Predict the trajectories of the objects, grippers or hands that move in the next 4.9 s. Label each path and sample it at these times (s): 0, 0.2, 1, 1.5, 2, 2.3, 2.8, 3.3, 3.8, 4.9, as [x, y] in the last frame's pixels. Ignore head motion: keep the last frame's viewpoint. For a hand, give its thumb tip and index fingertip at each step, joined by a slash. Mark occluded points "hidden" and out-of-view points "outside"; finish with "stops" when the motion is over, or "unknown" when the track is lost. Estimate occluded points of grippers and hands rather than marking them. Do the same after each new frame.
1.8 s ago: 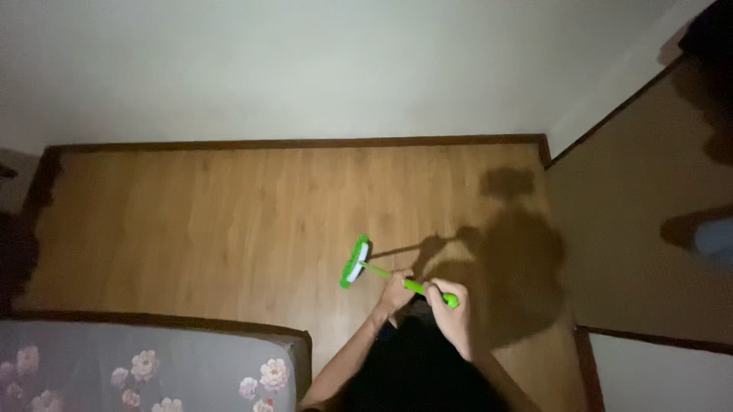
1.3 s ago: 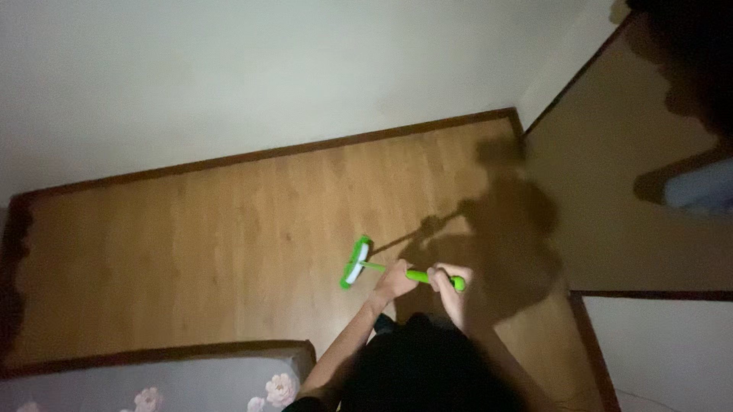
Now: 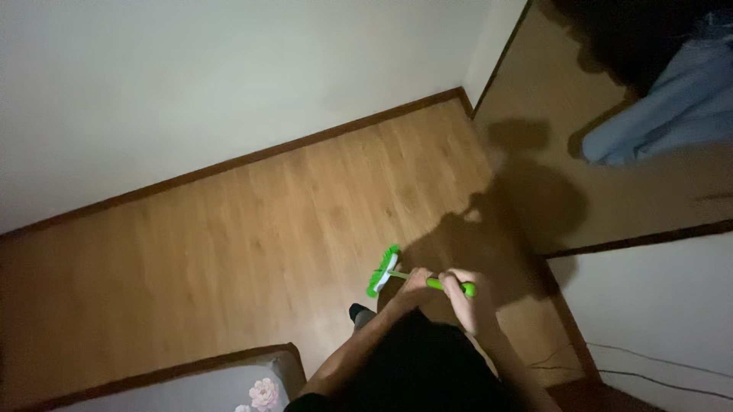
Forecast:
green and white broom: [405, 276] [404, 264] [411, 259] [416, 265] [444, 274] [448, 291] [432, 287] [407, 317] [370, 298] [350, 299]
left hand: [443, 285]/[436, 287] [437, 272]/[432, 275] [443, 274]/[436, 271] [453, 280]/[447, 278] [452, 255]/[445, 253] [436, 245]/[425, 263] [408, 239]/[395, 259] [381, 258]/[380, 254] [320, 245]/[321, 243] [323, 240]/[308, 252]
right hand: [447, 276]/[448, 290] [453, 272]/[450, 286] [459, 267]/[457, 277] [456, 303]/[480, 261] [415, 282]/[428, 265] [420, 295]/[430, 286] [405, 274]/[408, 270] [380, 283]/[388, 291] [344, 274]/[351, 283] [337, 266]/[340, 276]

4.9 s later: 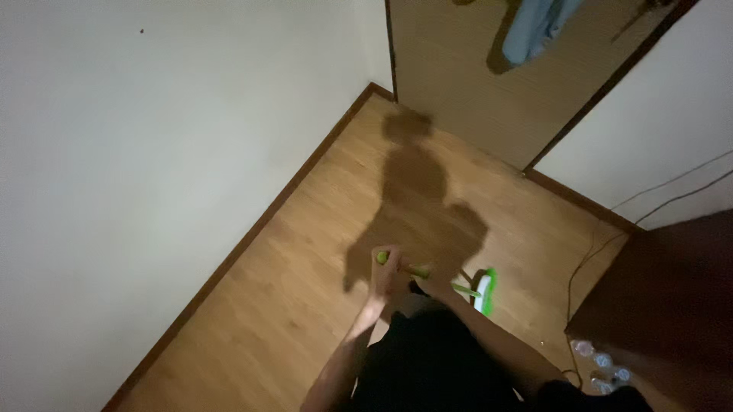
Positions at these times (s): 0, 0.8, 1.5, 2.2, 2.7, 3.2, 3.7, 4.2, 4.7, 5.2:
green and white broom: [448, 284] [419, 229] [436, 218] [426, 195] [401, 226] [407, 216] [406, 211] [388, 211] [415, 227] [390, 233]
left hand: [400, 248]/[396, 267] [366, 217]/[372, 233] [382, 187]/[384, 199] [372, 200]/[384, 213] [360, 252]/[372, 262] [363, 226]/[371, 235] [359, 213]/[361, 231] [374, 204]/[376, 217] [368, 209]/[366, 205] [376, 225]/[376, 223]
right hand: [409, 270]/[417, 276] [384, 246]/[392, 244] [401, 221]/[407, 226] [398, 216]/[399, 213] [383, 262]/[380, 256] [380, 240]/[384, 234] [368, 227]/[378, 222] [368, 225]/[374, 229] [387, 231]/[397, 235] [373, 245]/[385, 242]

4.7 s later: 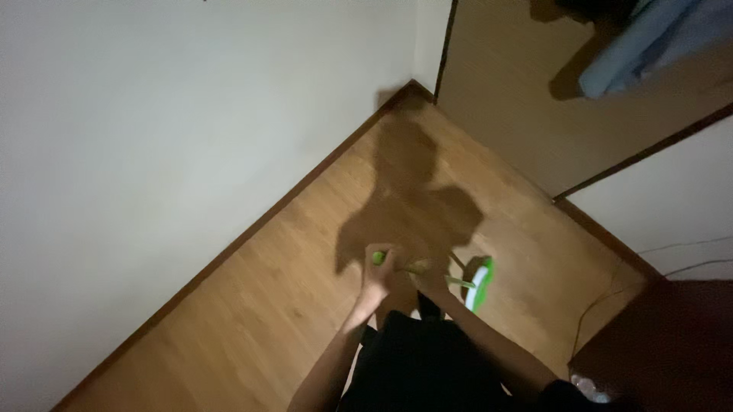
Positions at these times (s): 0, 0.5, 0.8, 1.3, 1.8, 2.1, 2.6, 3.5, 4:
green and white broom: [441, 277] [414, 278] [424, 329] [375, 328] [350, 335] [315, 309] [330, 293] [295, 279] [288, 287]
left hand: [396, 255]/[395, 249] [404, 276]/[403, 272] [395, 287]/[397, 292] [349, 306]/[341, 317] [306, 304]/[298, 318] [266, 291]/[259, 308] [278, 313]/[282, 318] [243, 328]/[245, 340] [210, 308]/[218, 325]
right hand: [408, 268]/[417, 274] [391, 281]/[404, 278] [396, 300]/[401, 297] [356, 309]/[360, 311] [332, 311]/[340, 318] [296, 292]/[302, 298] [318, 303]/[330, 300] [294, 304]/[296, 299] [266, 303]/[275, 297]

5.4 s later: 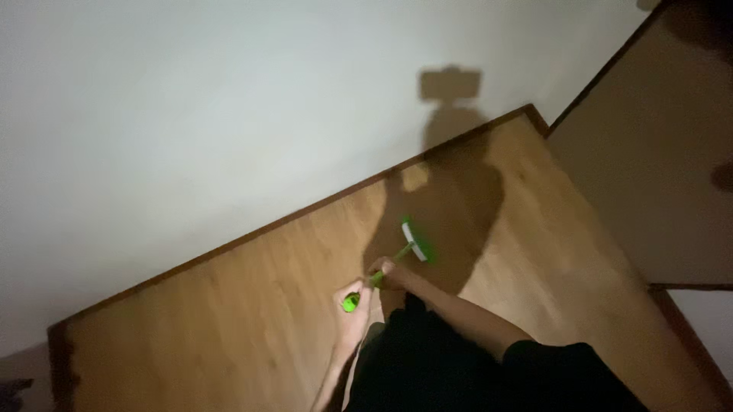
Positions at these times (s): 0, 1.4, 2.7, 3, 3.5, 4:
green and white broom: [394, 260] [443, 283] [388, 329] [385, 325] [453, 376] [474, 386]
left hand: [367, 286]/[362, 301] [417, 265]/[422, 273] [369, 299]/[365, 308] [363, 303]/[364, 304] [413, 355]/[411, 358] [440, 370]/[428, 379]
right hand: [361, 282]/[366, 277] [411, 278]/[416, 278] [372, 307]/[371, 308] [369, 310]/[371, 304] [414, 350]/[423, 359] [424, 361]/[431, 350]

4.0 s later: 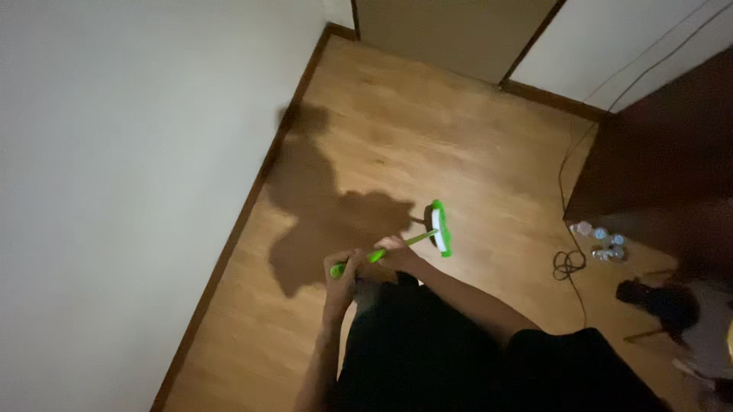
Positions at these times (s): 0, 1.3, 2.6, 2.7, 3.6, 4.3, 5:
green and white broom: [407, 243] [432, 230] [420, 254] [427, 261] [411, 336] [412, 330] [398, 322]
left hand: [361, 254]/[359, 267] [389, 239]/[388, 247] [357, 256]/[358, 271] [368, 253]/[372, 265] [368, 324]/[364, 339] [367, 333]/[369, 344] [359, 331]/[364, 333]
right hand: [373, 258]/[372, 247] [397, 247]/[401, 239] [382, 265]/[389, 263] [389, 264]/[395, 260] [383, 314]/[386, 314] [387, 316]/[388, 318] [377, 316]/[380, 317]

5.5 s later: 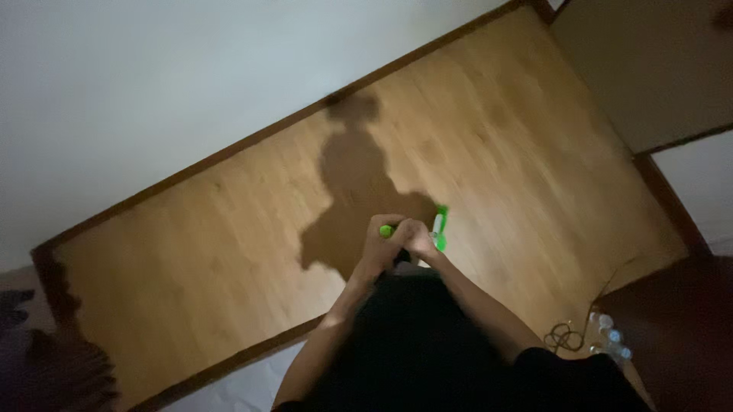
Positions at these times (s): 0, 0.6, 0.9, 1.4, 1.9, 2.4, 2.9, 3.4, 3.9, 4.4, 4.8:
green and white broom: [418, 231] [436, 227] [432, 224] [438, 218] [430, 211] [396, 190] [376, 176] [324, 181] [331, 180] [325, 173] [341, 159]
left hand: [410, 225]/[411, 227] [406, 224]/[403, 224] [411, 221]/[417, 234] [397, 217]/[398, 218] [391, 219]/[397, 228] [364, 205]/[367, 219] [343, 181]/[341, 200] [285, 187]/[288, 182] [275, 178]/[279, 182] [263, 146]/[269, 166] [285, 116]/[288, 137]
right hand: [392, 235]/[400, 233] [405, 235]/[405, 228] [403, 234]/[401, 228] [404, 234]/[402, 229] [400, 231]/[401, 226] [370, 217]/[379, 212] [359, 202]/[356, 197] [319, 200]/[313, 195] [317, 195]/[311, 191] [309, 182]/[314, 181] [317, 155]/[320, 158]

